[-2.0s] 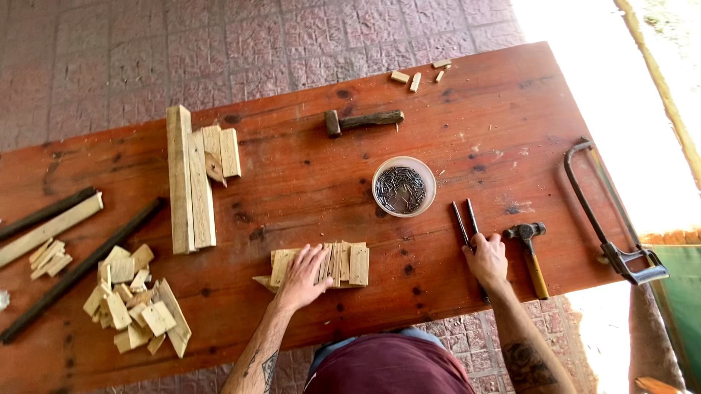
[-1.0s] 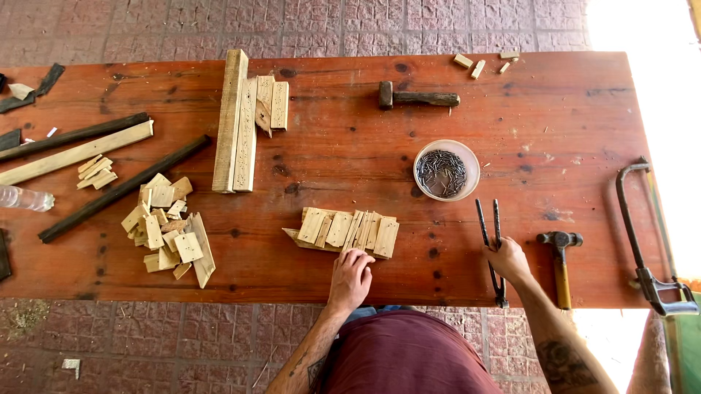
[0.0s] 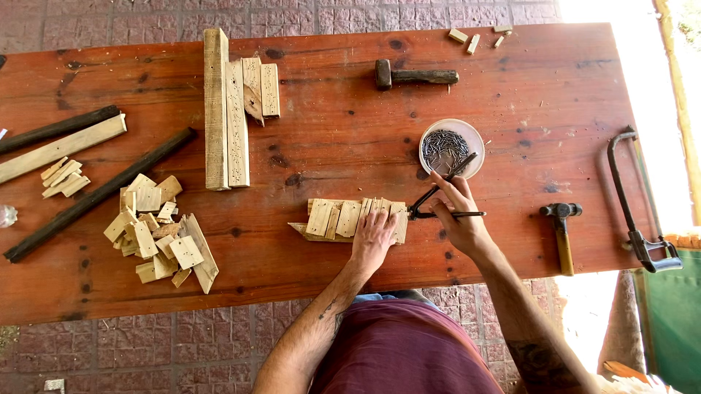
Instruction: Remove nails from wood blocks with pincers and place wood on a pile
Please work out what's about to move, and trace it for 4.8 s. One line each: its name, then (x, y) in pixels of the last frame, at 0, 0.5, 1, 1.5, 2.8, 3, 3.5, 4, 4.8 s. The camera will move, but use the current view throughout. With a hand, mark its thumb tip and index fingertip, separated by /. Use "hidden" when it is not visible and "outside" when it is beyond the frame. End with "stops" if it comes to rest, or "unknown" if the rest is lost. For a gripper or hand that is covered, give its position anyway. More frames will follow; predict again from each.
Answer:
black long-handled pincers: (439, 202) (424, 199) (417, 201) (415, 195) (486, 150) (491, 151) (426, 227) (423, 232) (417, 234)
right hand: (437, 201)/(435, 174) (419, 196)/(414, 176) (403, 191)/(415, 192) (401, 176)/(404, 197) (495, 150)/(485, 119) (501, 152)/(494, 124) (433, 234)/(418, 209) (417, 225)/(417, 221) (413, 219)/(410, 235)

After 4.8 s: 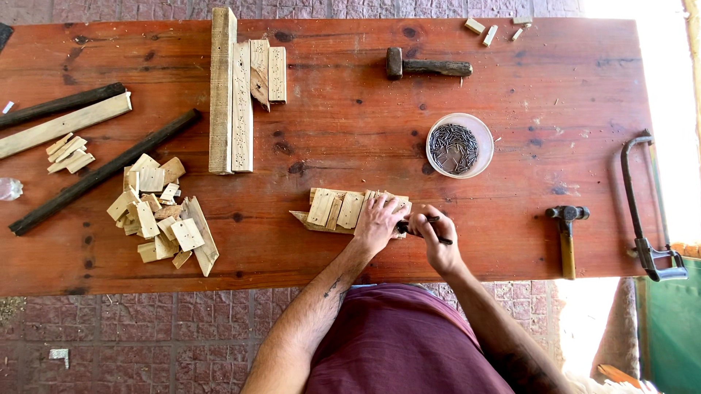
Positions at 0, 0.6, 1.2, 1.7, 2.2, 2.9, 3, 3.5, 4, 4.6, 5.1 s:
black long-handled pincers: (422, 229) (415, 241) (508, 194) (516, 151) (499, 165) (491, 213) (486, 222) (471, 226) (471, 225) (426, 198) (407, 193)
wide flat wood block: (402, 214) (402, 214) (402, 214) (402, 214) (402, 214) (376, 223) (365, 226) (225, 229) (151, 223) stops
left hand: (395, 234)/(406, 209) (395, 235)/(406, 211) (396, 235)/(405, 210) (395, 241)/(408, 204) (395, 239)/(408, 203) (359, 210)/(381, 216) (349, 207)/(363, 217) (236, 228)/(213, 227) (160, 228)/(145, 215) (385, 233)/(387, 215) (384, 233)/(387, 213)
right hand: (418, 214)/(414, 230) (400, 227)/(405, 248) (521, 146)/(507, 171) (535, 128)/(528, 117) (515, 161)/(511, 134) (503, 188)/(497, 193) (487, 196)/(489, 204) (463, 202)/(468, 209) (463, 205)/(472, 215) (426, 187)/(430, 184) (403, 178)/(410, 178)

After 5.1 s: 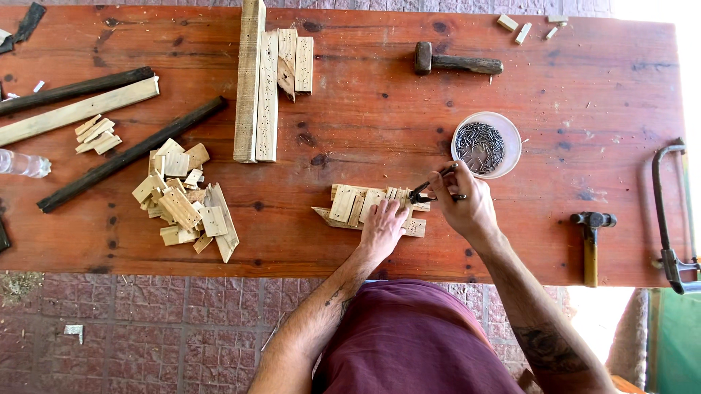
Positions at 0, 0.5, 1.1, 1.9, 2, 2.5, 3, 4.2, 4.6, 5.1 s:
black long-handled pincers: (434, 189) (435, 190) (429, 191) (425, 192) (426, 195) (554, 112) (523, 133) (452, 205) (436, 214) (432, 214)
right hand: (430, 174)/(437, 175) (435, 175)/(441, 175) (424, 183)/(432, 177) (422, 173)/(428, 185) (425, 176)/(432, 190) (615, 31)/(558, 80) (550, 97)/(545, 109) (458, 190)/(458, 187) (436, 204)/(435, 201) (437, 202)/(434, 200)

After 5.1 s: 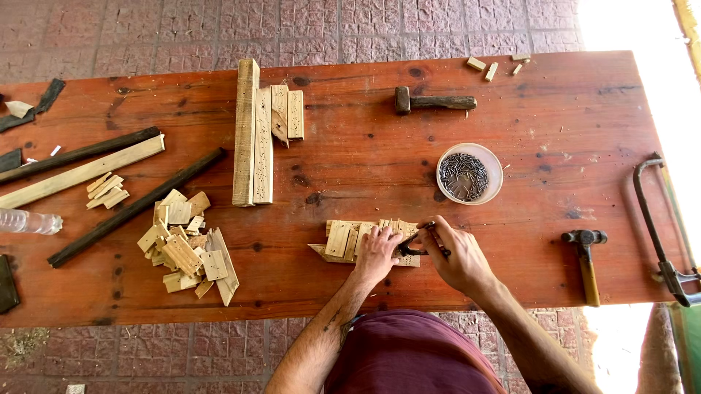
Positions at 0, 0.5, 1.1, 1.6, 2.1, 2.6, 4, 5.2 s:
black long-handled pincers: (418, 243) (420, 244) (420, 259) (422, 259) (423, 260) (424, 270) (514, 248) (537, 264)
narrow thin wood slat: hidden hidden hidden hidden hidden hidden (435, 272) (415, 268)
left hand: (396, 260)/(399, 238) (397, 258)/(401, 236) (399, 256)/(402, 234) (396, 250)/(400, 238) (393, 251)/(400, 239) (398, 253)/(399, 236) (442, 270)/(444, 277) (416, 278)/(440, 267)
right hand: (422, 231)/(419, 230) (418, 228)/(422, 232) (418, 250)/(418, 261) (422, 257)/(424, 268) (428, 258)/(429, 268) (421, 276)/(423, 283) (623, 193)/(598, 204) (692, 253)/(692, 246)

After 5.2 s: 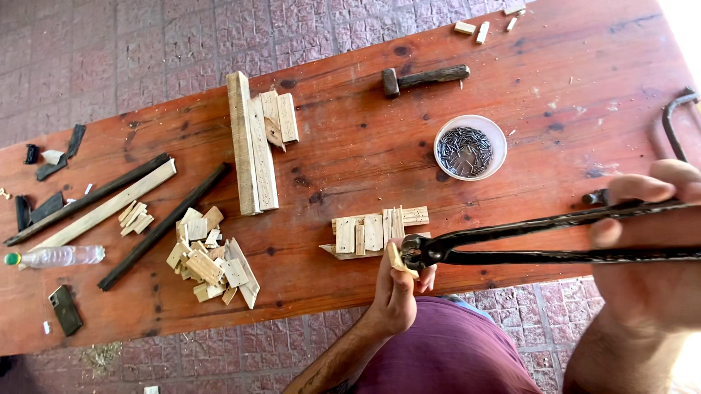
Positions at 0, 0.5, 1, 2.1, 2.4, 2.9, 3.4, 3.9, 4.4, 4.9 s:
black long-handled pincers: (531, 241) (535, 248) (538, 255) (561, 297) (554, 318) (545, 298) (541, 264) (538, 255) (511, 266) (505, 283)
narrow thin wood slat: (400, 260) (402, 272) (408, 276) hidden hidden (434, 325) (432, 267) (439, 239) (381, 258) (395, 273)
left hand: (399, 272)/(428, 256) (400, 287)/(435, 269) (405, 291)/(439, 276) (451, 321)/(448, 349) (442, 350)/(447, 363) (401, 292)/(448, 361) (417, 271)/(466, 291) (431, 266)/(449, 266) (354, 217)/(378, 228) (368, 202)/(376, 245)

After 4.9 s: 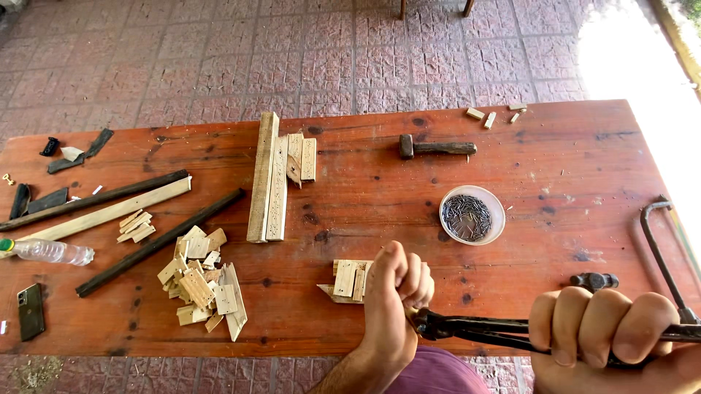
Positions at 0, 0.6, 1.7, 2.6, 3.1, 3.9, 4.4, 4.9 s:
black long-handled pincers: (520, 333) (530, 317) (524, 301) (576, 310) (577, 320) (554, 319) (545, 336) (538, 330)
narrow thin wood slat: (412, 315) (409, 313) (417, 309) (454, 344) (458, 365) (438, 346) (434, 354) (432, 357)
left hand: (397, 245)/(396, 286) (378, 243)/(398, 295) (389, 237)/(416, 285) (466, 371)/(443, 327) (474, 393)/(440, 348) outside/(432, 271) (466, 388)/(458, 325) (453, 393)/(462, 335)
right hand: outside/(620, 358) outside/(650, 312) (660, 239)/(615, 281) (678, 222)/(649, 273) (672, 225)/(647, 275) (681, 241)/(641, 290) (671, 252)/(629, 303) (637, 239)/(604, 289)

